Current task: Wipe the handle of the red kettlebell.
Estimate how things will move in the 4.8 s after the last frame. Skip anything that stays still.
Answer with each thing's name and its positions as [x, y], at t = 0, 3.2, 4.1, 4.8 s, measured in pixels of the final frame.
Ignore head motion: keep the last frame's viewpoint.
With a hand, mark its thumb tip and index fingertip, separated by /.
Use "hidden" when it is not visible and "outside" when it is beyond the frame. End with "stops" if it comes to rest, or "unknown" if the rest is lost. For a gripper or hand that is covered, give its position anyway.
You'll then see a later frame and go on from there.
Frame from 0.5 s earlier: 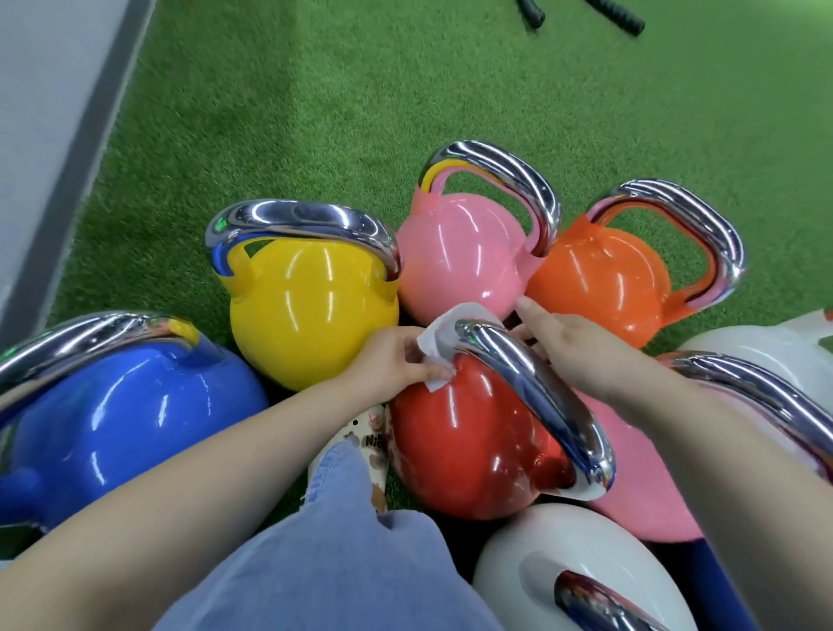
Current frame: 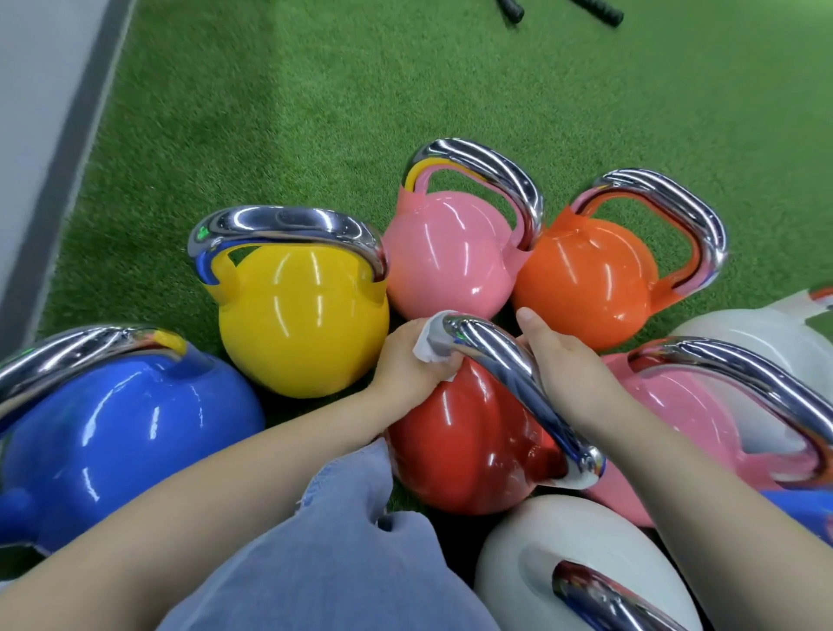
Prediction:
white wet wipe: [432, 338] [566, 414] [545, 450] [563, 439]
left hand: [468, 358]/[456, 346] [531, 479]/[538, 462] [554, 497]/[560, 476] [603, 455]/[572, 457]
right hand: [523, 304]/[511, 357] [647, 475]/[629, 475] [532, 502]/[539, 452] [579, 451]/[563, 444]

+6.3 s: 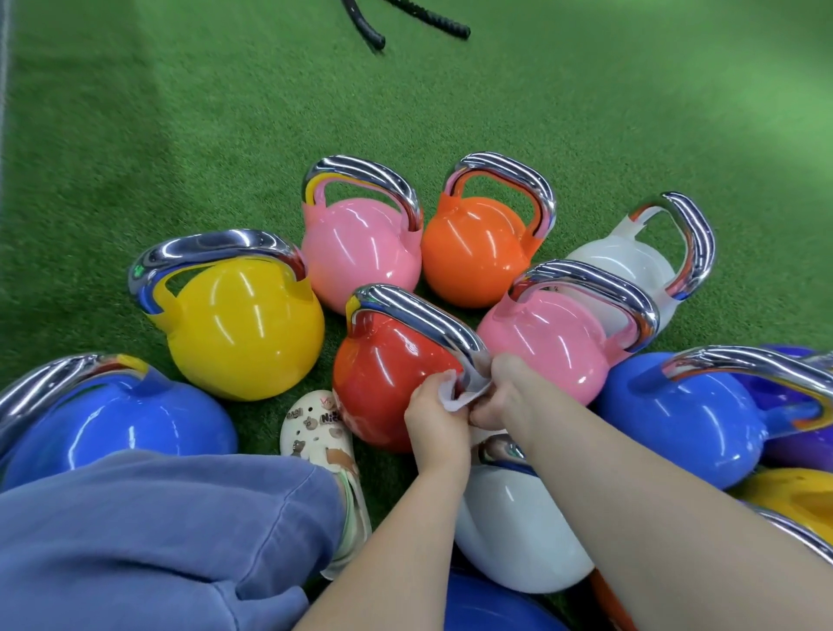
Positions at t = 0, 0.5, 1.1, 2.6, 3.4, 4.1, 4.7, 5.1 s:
white wet wipe: [462, 393] [461, 396] [472, 384] [461, 363] [394, 300] [444, 343] [366, 301] [386, 312]
left hand: [458, 384]/[460, 377] [442, 398]/[450, 401] [452, 389]/[458, 362] [428, 302]/[382, 308] [383, 287]/[413, 260] [439, 325]/[451, 304] [375, 306]/[369, 297] [352, 308]/[371, 277]
right hand: [470, 366]/[461, 363] [479, 329]/[462, 354] [482, 319]/[458, 357] [453, 302]/[441, 320] [411, 302]/[407, 293] [432, 357]/[432, 326] [403, 312]/[396, 299] [359, 323]/[356, 338]

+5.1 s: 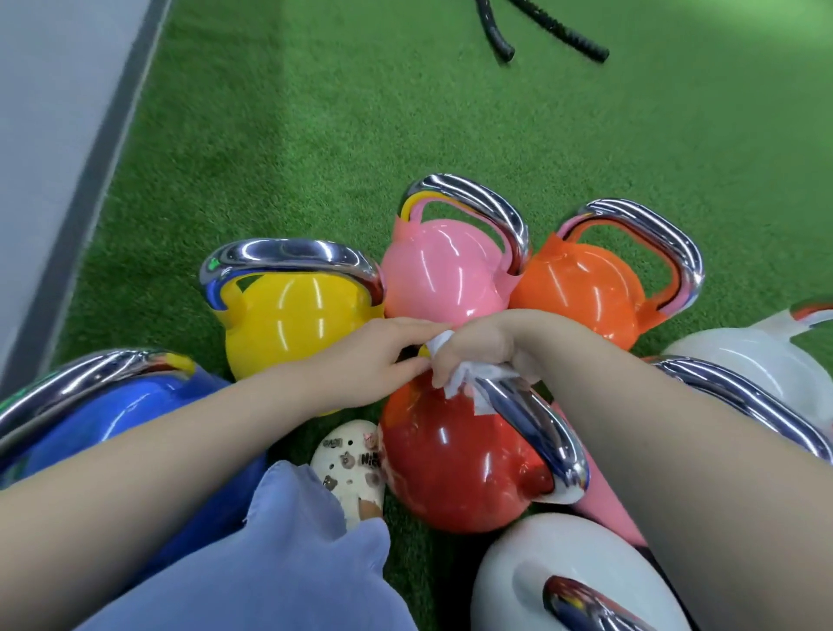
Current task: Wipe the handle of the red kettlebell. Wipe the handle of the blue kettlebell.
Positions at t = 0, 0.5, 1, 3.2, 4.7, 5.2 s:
white wet wipe: [466, 373] [428, 351] [437, 373] [485, 377] [38, 412] [87, 405]
left hand: [427, 357]/[458, 325] [393, 334]/[437, 291] [447, 345]/[470, 304] [467, 392]/[478, 384] [37, 460]/[29, 377] [71, 415]/[68, 385]
right hand: [432, 379]/[423, 394] [439, 363]/[429, 360] [426, 378]/[453, 303] [532, 345]/[503, 342] [102, 387]/[76, 335] [132, 414]/[115, 371]

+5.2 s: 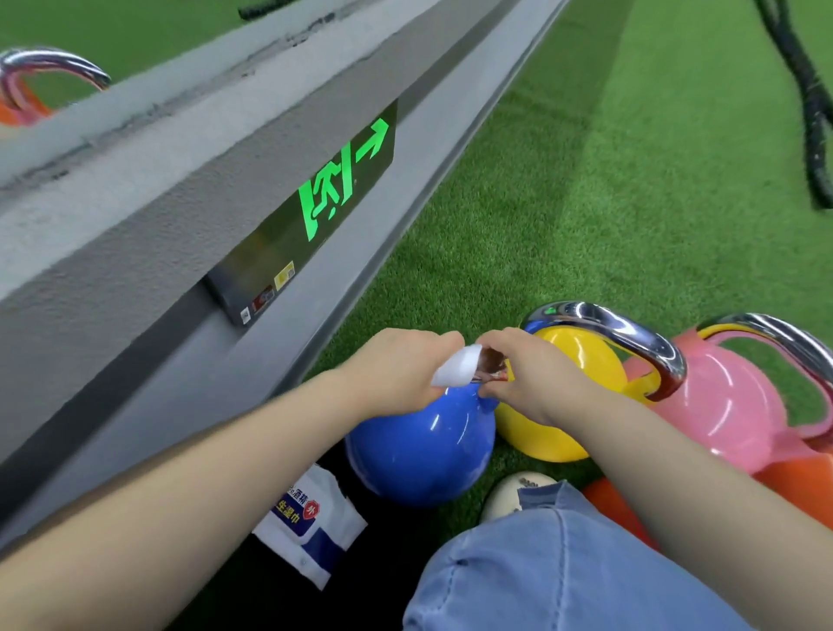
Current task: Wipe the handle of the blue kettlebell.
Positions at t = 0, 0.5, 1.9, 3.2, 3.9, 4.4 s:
white wet wipe: [457, 367] [482, 394] [371, 371] [504, 406] [464, 393] [430, 366]
left hand: [448, 369]/[451, 348] [450, 382]/[458, 374] [397, 373]/[393, 369] [482, 407]/[475, 393] [475, 450]/[478, 435] [424, 384]/[421, 377]
right hand: [474, 388]/[470, 351] [475, 422]/[490, 407] [472, 431]/[496, 415] [472, 438]/[479, 396] [506, 440]/[524, 375] [539, 458]/[553, 404]

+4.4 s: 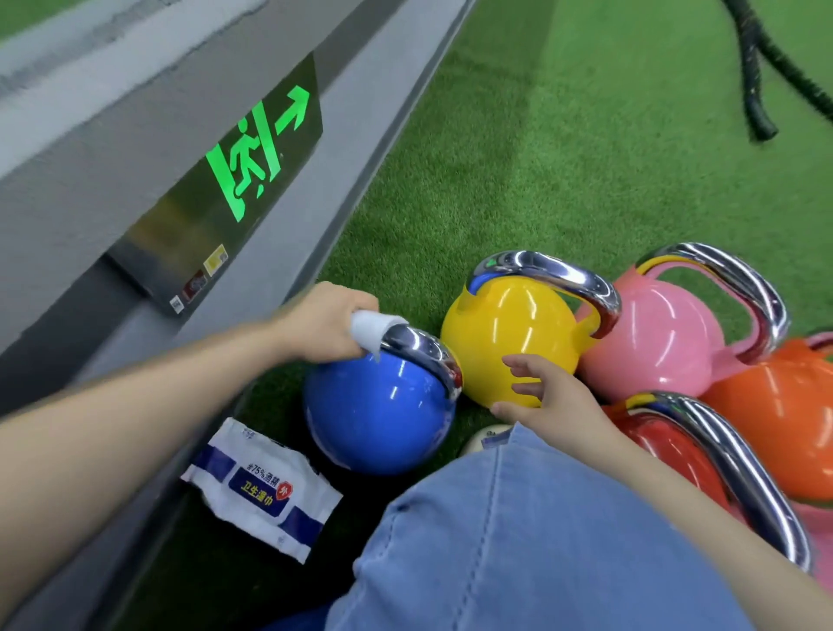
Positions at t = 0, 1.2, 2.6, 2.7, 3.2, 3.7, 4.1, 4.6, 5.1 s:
white wet wipe: [374, 330] [445, 387] [457, 398] [453, 407] [460, 404] [452, 384] [448, 378] [446, 376] [433, 361]
left hand: [368, 349]/[366, 342] [465, 371]/[450, 355] [437, 314]/[421, 322] [437, 312]/[421, 322] [437, 314]/[422, 322] [437, 313]/[421, 320] [436, 314]/[419, 322] [433, 311]/[412, 321] [449, 313]/[425, 321]
right hand: [488, 403]/[499, 351] [444, 402]/[437, 369] [462, 400]/[470, 409] [453, 404]/[465, 410] [453, 403]/[469, 411] [427, 403]/[439, 384] [424, 402]/[438, 394] [420, 387]/[422, 381] [415, 382]/[419, 375]

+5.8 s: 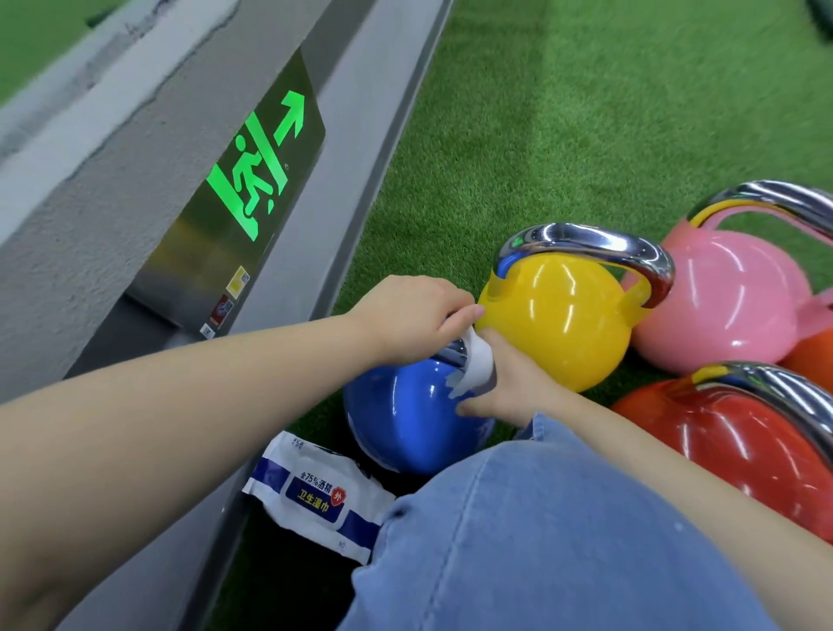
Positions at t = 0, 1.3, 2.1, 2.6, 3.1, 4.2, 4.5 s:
white wet wipe: [474, 364] [461, 354] [492, 378] [443, 347] [367, 332] [345, 353] [342, 371]
left hand: [480, 306]/[450, 321] [468, 410]/[476, 345] [494, 380]/[474, 336] [395, 328]/[411, 317] [387, 376]/[357, 292] [374, 347]/[373, 344] [360, 370]/[369, 351]
right hand: [449, 410]/[456, 347] [470, 382]/[440, 339] [500, 402]/[482, 353] [487, 395]/[471, 346] [463, 397]/[459, 372] stops

